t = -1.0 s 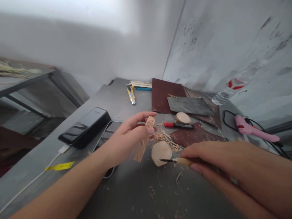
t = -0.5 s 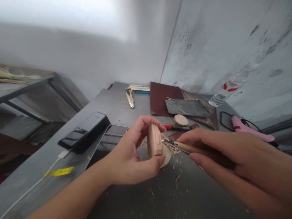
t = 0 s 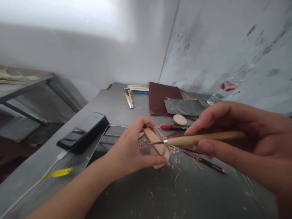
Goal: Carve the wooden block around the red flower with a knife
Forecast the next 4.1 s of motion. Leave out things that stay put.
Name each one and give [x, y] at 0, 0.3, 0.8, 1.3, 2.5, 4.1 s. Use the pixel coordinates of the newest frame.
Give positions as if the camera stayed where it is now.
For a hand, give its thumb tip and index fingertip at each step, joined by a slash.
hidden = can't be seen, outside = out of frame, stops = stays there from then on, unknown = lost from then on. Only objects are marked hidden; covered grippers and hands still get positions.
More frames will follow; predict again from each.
wooden block with red flower drawing: [155, 142] [155, 145] [153, 149] [154, 151] [151, 148] [152, 148]
carving knife with wooden handle: [201, 139] [207, 121] [184, 129] [182, 133] [170, 153] hidden
left hand: [169, 164]/[156, 132] [164, 158]/[162, 144] [161, 163]/[164, 141] [166, 173]/[165, 151] [156, 165]/[164, 144] [153, 162]/[163, 143]
right hand: [195, 143]/[193, 131] [189, 125]/[199, 125] [174, 119]/[172, 119] [192, 108]/[189, 143] [175, 138]/[185, 169] [175, 132]/[177, 164]

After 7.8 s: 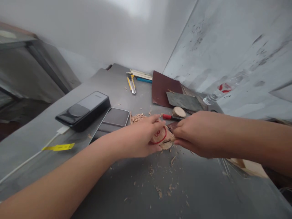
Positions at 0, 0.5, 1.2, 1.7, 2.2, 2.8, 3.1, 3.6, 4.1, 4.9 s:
wooden block with red flower drawing: [158, 134] [158, 134] [158, 119] [161, 127] stops
carving knife with wooden handle: hidden hidden [185, 135] [186, 146] [188, 145] [184, 147] [180, 148] [182, 145] stops
left hand: [162, 148]/[165, 132] [162, 147]/[165, 132] [172, 132]/[156, 108] [177, 143]/[160, 120] [181, 148]/[161, 122] [170, 144]/[159, 121] [162, 136]/[159, 122] [155, 133]/[161, 121] stops

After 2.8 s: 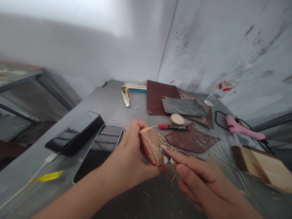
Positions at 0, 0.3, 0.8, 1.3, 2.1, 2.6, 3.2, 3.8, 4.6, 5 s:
wooden block with red flower drawing: [151, 147] [151, 144] [151, 144] [151, 144] [151, 145] [147, 143] [147, 142] [153, 150] [157, 154] [156, 152]
carving knife with wooden handle: [177, 167] [174, 166] [175, 164] [174, 163] [174, 162] [192, 142] [202, 158] [203, 156] [198, 163] [196, 161]
left hand: [163, 162]/[148, 136] [154, 152]/[148, 137] [147, 149]/[149, 136] [148, 148]/[149, 134] [148, 148]/[149, 135] [155, 147]/[145, 132] [170, 154]/[146, 137] [177, 168]/[152, 145] [186, 176]/[157, 148] [183, 174]/[155, 148]
right hand: [174, 162]/[155, 149] [171, 158]/[155, 149] [173, 157]/[156, 145] [172, 156]/[155, 142] [172, 158]/[157, 141] [193, 138]/[177, 124] [196, 142]/[186, 160] [203, 144]/[210, 172] [199, 155]/[201, 184] [196, 151]/[197, 179]

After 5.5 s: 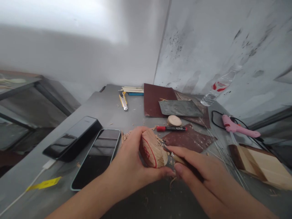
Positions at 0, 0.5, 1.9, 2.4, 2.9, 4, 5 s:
wooden block with red flower drawing: [152, 149] [149, 149] [147, 151] [153, 155] [153, 154] [146, 146] [150, 144]
carving knife with wooden handle: [185, 164] [182, 170] [179, 167] [178, 167] [176, 166] [196, 154] [178, 141]
left hand: [171, 167]/[154, 136] [160, 163]/[155, 127] [154, 138]/[146, 139] [153, 143]/[152, 146] [153, 143]/[152, 144] [154, 148]/[150, 136] [153, 158]/[156, 130]
right hand: [175, 164]/[162, 148] [179, 171]/[162, 154] [175, 166]/[159, 154] unknown

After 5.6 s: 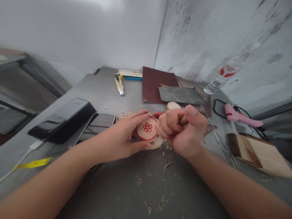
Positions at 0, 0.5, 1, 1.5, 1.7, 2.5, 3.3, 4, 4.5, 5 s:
carving knife with wooden handle: [177, 123] [175, 118] [177, 130] [171, 129] [189, 115] [172, 120] [173, 130] [174, 117] [177, 127] [165, 120]
right hand: [185, 103]/[184, 132] [188, 92]/[182, 125] [197, 102]/[182, 137] [181, 99]/[179, 131] [201, 94]/[195, 125] [176, 93]/[177, 127] [182, 109]/[176, 140] [182, 91]/[180, 124] [188, 108]/[182, 136] [167, 95]/[166, 128]

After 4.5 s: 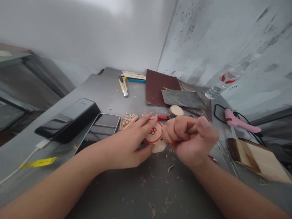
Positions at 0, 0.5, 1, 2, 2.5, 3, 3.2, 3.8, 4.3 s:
carving knife with wooden handle: [185, 131] [173, 124] [187, 129] [185, 130] [177, 128] [172, 132] [179, 126] [189, 128] [177, 138]
right hand: [198, 115]/[189, 139] [176, 101]/[172, 132] [203, 104]/[194, 135] [198, 108]/[190, 137] [185, 102]/[179, 137] [175, 109]/[171, 138] [194, 101]/[186, 134] [206, 103]/[191, 137] [184, 122]/[174, 149]

